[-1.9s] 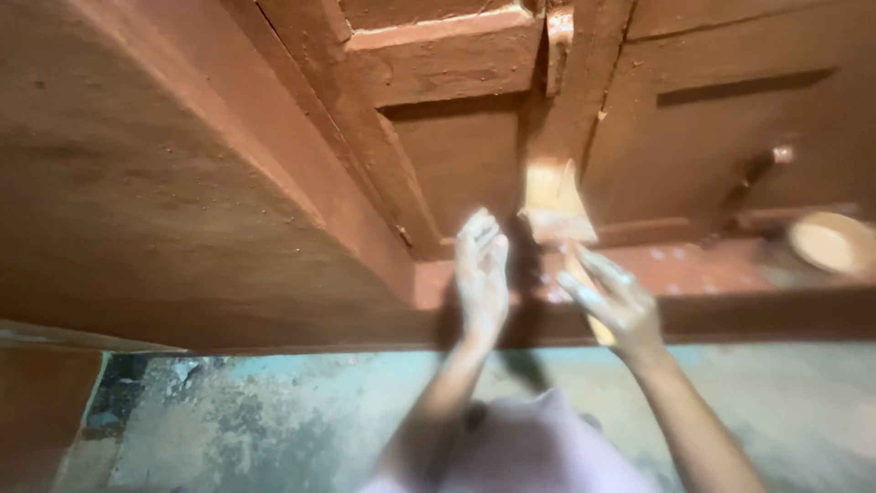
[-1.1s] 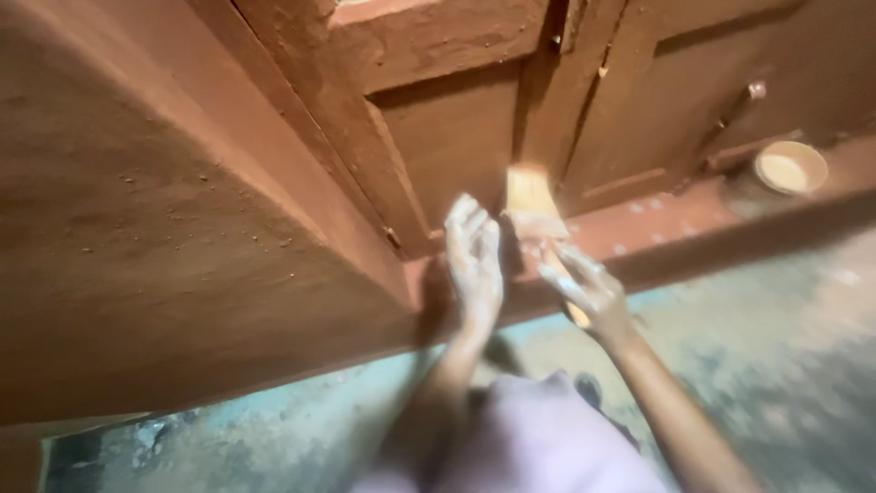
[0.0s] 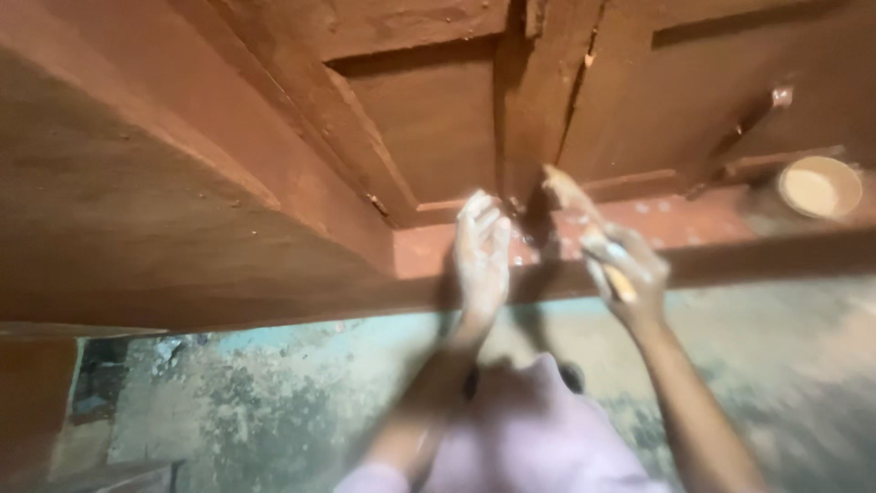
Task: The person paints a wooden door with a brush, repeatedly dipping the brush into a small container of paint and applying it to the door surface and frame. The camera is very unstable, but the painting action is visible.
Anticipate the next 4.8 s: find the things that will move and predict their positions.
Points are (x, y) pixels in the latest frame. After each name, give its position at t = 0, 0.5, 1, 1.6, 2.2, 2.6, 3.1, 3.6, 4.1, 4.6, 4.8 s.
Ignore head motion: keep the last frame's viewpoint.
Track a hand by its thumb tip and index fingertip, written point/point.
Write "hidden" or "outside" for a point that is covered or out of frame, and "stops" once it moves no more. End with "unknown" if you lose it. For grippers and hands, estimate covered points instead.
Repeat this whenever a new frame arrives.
wooden-handled paintbrush: (582, 219) (573, 212) (587, 197) (530, 244) (504, 238) (550, 217) (566, 232) (710, 180) (662, 211) (674, 180) (660, 207)
left hand: (504, 225)/(483, 198) (523, 229)/(500, 200) (511, 230)/(492, 204) (470, 236)/(454, 213) (463, 240)/(456, 223) (482, 248)/(474, 226) (523, 238)/(516, 217) (559, 226)/(544, 207) (577, 232)/(559, 212) (592, 218)/(584, 194) (585, 214)/(577, 188)
right hand: (589, 251)/(589, 241) (581, 258)/(571, 247) (589, 231)/(589, 223) (538, 267)/(537, 255) (514, 275)/(499, 259) (551, 244)/(554, 236) (579, 263)/(578, 251) (689, 235)/(693, 219) (666, 243)/(665, 233) (666, 235)/(670, 222) (656, 244)/(660, 231)

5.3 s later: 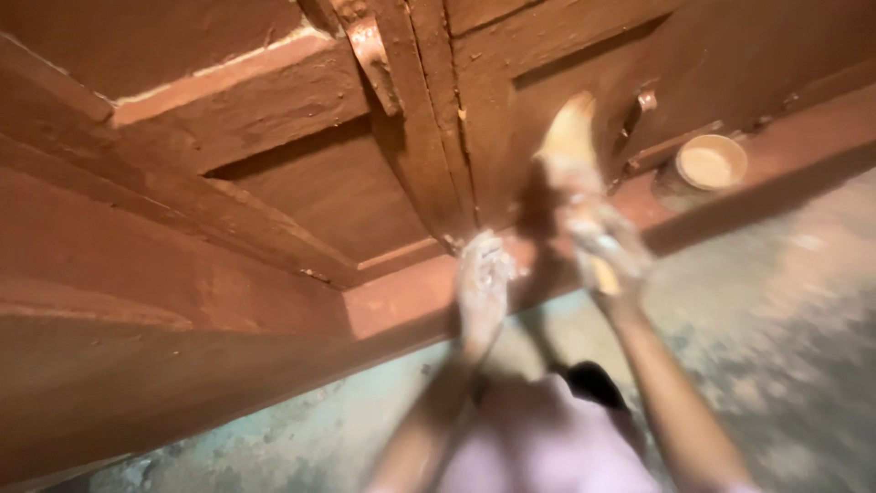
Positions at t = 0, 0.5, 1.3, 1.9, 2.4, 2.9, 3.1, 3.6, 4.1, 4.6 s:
wooden-handled paintbrush: (578, 186) (667, 167) (707, 151) (589, 231) (590, 214) (624, 193) (598, 216) (617, 201) (624, 205) (652, 203)
left hand: (501, 260)/(488, 237) (544, 244)/(529, 224) (587, 234)/(571, 224) (558, 239)/(544, 225) (524, 253)/(508, 233) (477, 261)/(478, 246) (501, 264)/(486, 244) (529, 258)/(515, 238) (575, 247)/(560, 232) (578, 265)/(565, 258)
right hand: (574, 236)/(569, 224) (670, 198)/(675, 188) (709, 193)/(716, 179) (603, 255)/(598, 246) (596, 246)/(594, 233) (628, 225)/(628, 214) (597, 241)/(595, 232) (622, 223)/(623, 212) (633, 245)/(631, 232) (655, 228)/(653, 218)

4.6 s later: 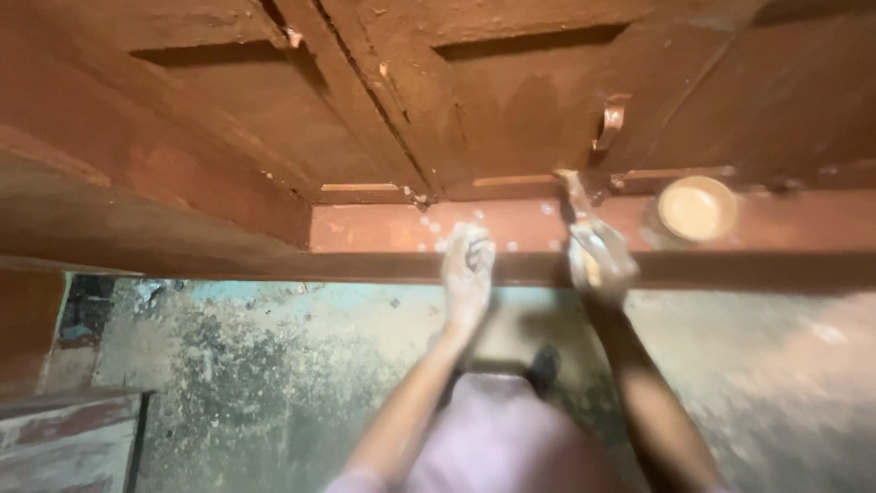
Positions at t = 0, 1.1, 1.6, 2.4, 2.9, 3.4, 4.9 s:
wooden-handled paintbrush: (582, 216) (436, 222) (450, 220) (415, 242) (398, 252) (469, 231) (609, 230)
left hand: (491, 249)/(484, 238) (399, 238)/(393, 223) (371, 243)/(366, 231) (348, 389)/(352, 389) (347, 374)/(353, 373) (393, 297)/(393, 286) (511, 264)/(501, 245)
right hand: (575, 243)/(575, 231) (439, 239)/(435, 230) (453, 243)/(451, 234) (398, 268)/(398, 261) (406, 270)/(404, 264) (469, 250)/(469, 240) (594, 252)/(596, 241)

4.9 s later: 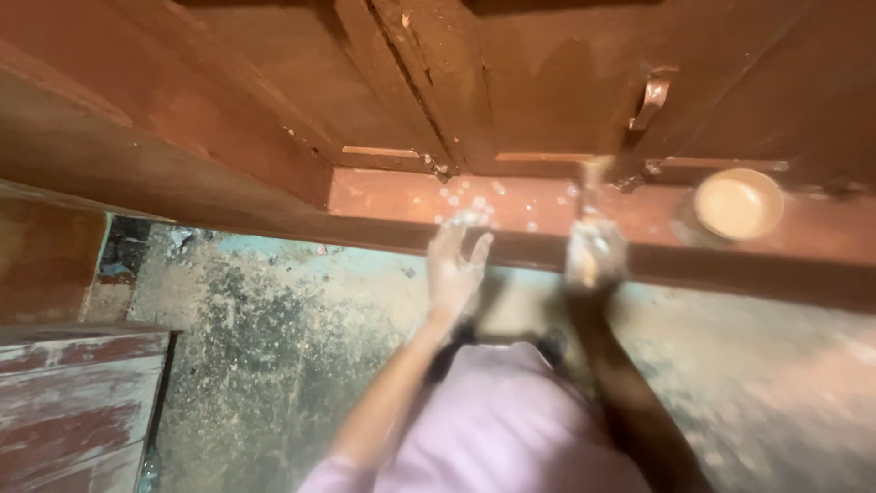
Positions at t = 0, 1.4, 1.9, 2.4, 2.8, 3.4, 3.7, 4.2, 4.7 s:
wooden-handled paintbrush: (590, 208) (552, 202) (854, 220) (796, 190) (800, 186) (748, 229) (793, 241) (798, 253) (780, 273)
left hand: (490, 237)/(481, 217) (411, 207)/(408, 193) (573, 230)/(570, 214) (667, 238)/(662, 218) (668, 233)/(662, 216) (611, 226)/(607, 211) (581, 229)/(579, 210) (558, 240)/(561, 223) (544, 278)/(537, 272)
right hand: (573, 230)/(576, 219) (545, 223)/(549, 213) (872, 244)/(875, 233) (800, 187)/(804, 179) (800, 184)/(803, 175) (732, 268)/(736, 257) (816, 276)/(809, 256) (833, 301)/(838, 289) (797, 239)/(790, 230)

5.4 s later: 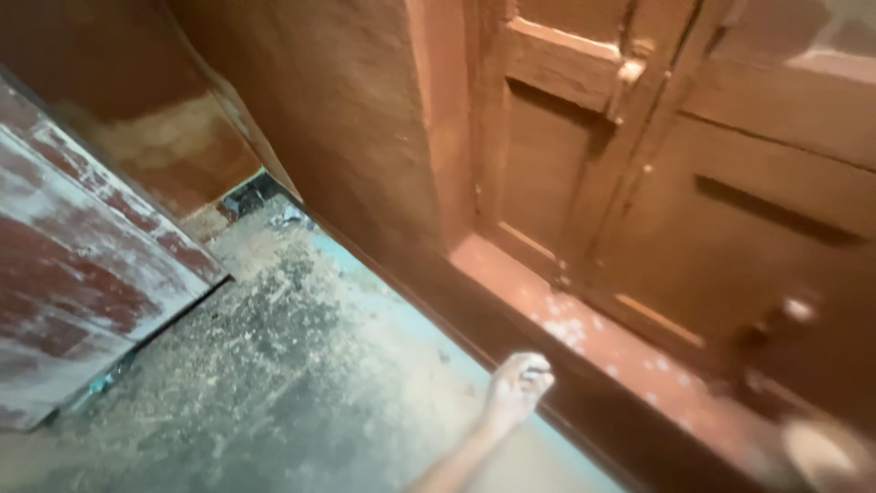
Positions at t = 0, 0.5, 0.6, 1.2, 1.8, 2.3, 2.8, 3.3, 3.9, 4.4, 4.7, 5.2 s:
wooden-handled paintbrush: (808, 381) (700, 232) (666, 209) (502, 63) outside outside (454, 11) outside (462, 13) (459, 49) (475, 88) (464, 70)
left hand: (548, 379)/(544, 368) (440, 294)/(437, 283) (431, 286)/(429, 275) (424, 201)/(414, 188) (426, 131)/(412, 117) (413, 105)/(401, 90) (414, 99)/(401, 83) (417, 95)/(405, 81) (422, 102)/(407, 86) (415, 123)/(399, 106) (420, 127)/(404, 111) (429, 166)/(424, 152)
right hand: (824, 387)/(815, 375) (687, 306)/(683, 294) (671, 281)/(667, 270) (547, 89)/(547, 74) (457, 33)/(451, 28) outside (484, 44)/(474, 26) outside (486, 42)/(478, 29) (481, 73)/(482, 65) (499, 107)/(495, 95) (485, 102)/(487, 93)

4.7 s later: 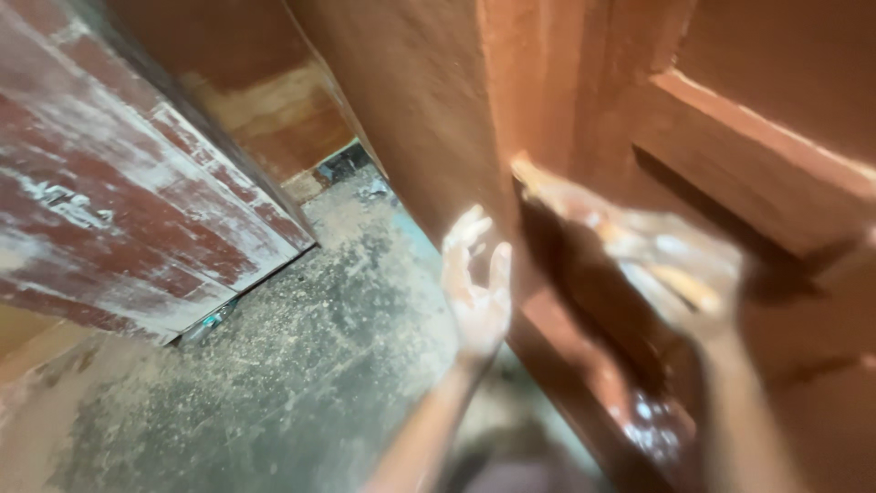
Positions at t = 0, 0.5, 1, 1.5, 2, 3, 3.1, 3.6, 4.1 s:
wooden-handled paintbrush: (595, 219) (585, 195) outside outside outside outside outside outside outside
left hand: (504, 248)/(488, 226) (507, 288)/(505, 269) (593, 421)/(595, 420) outside outside outside outside outside outside
right hand: (625, 255)/(623, 241) (604, 248)/(610, 238) outside outside outside outside outside outside outside

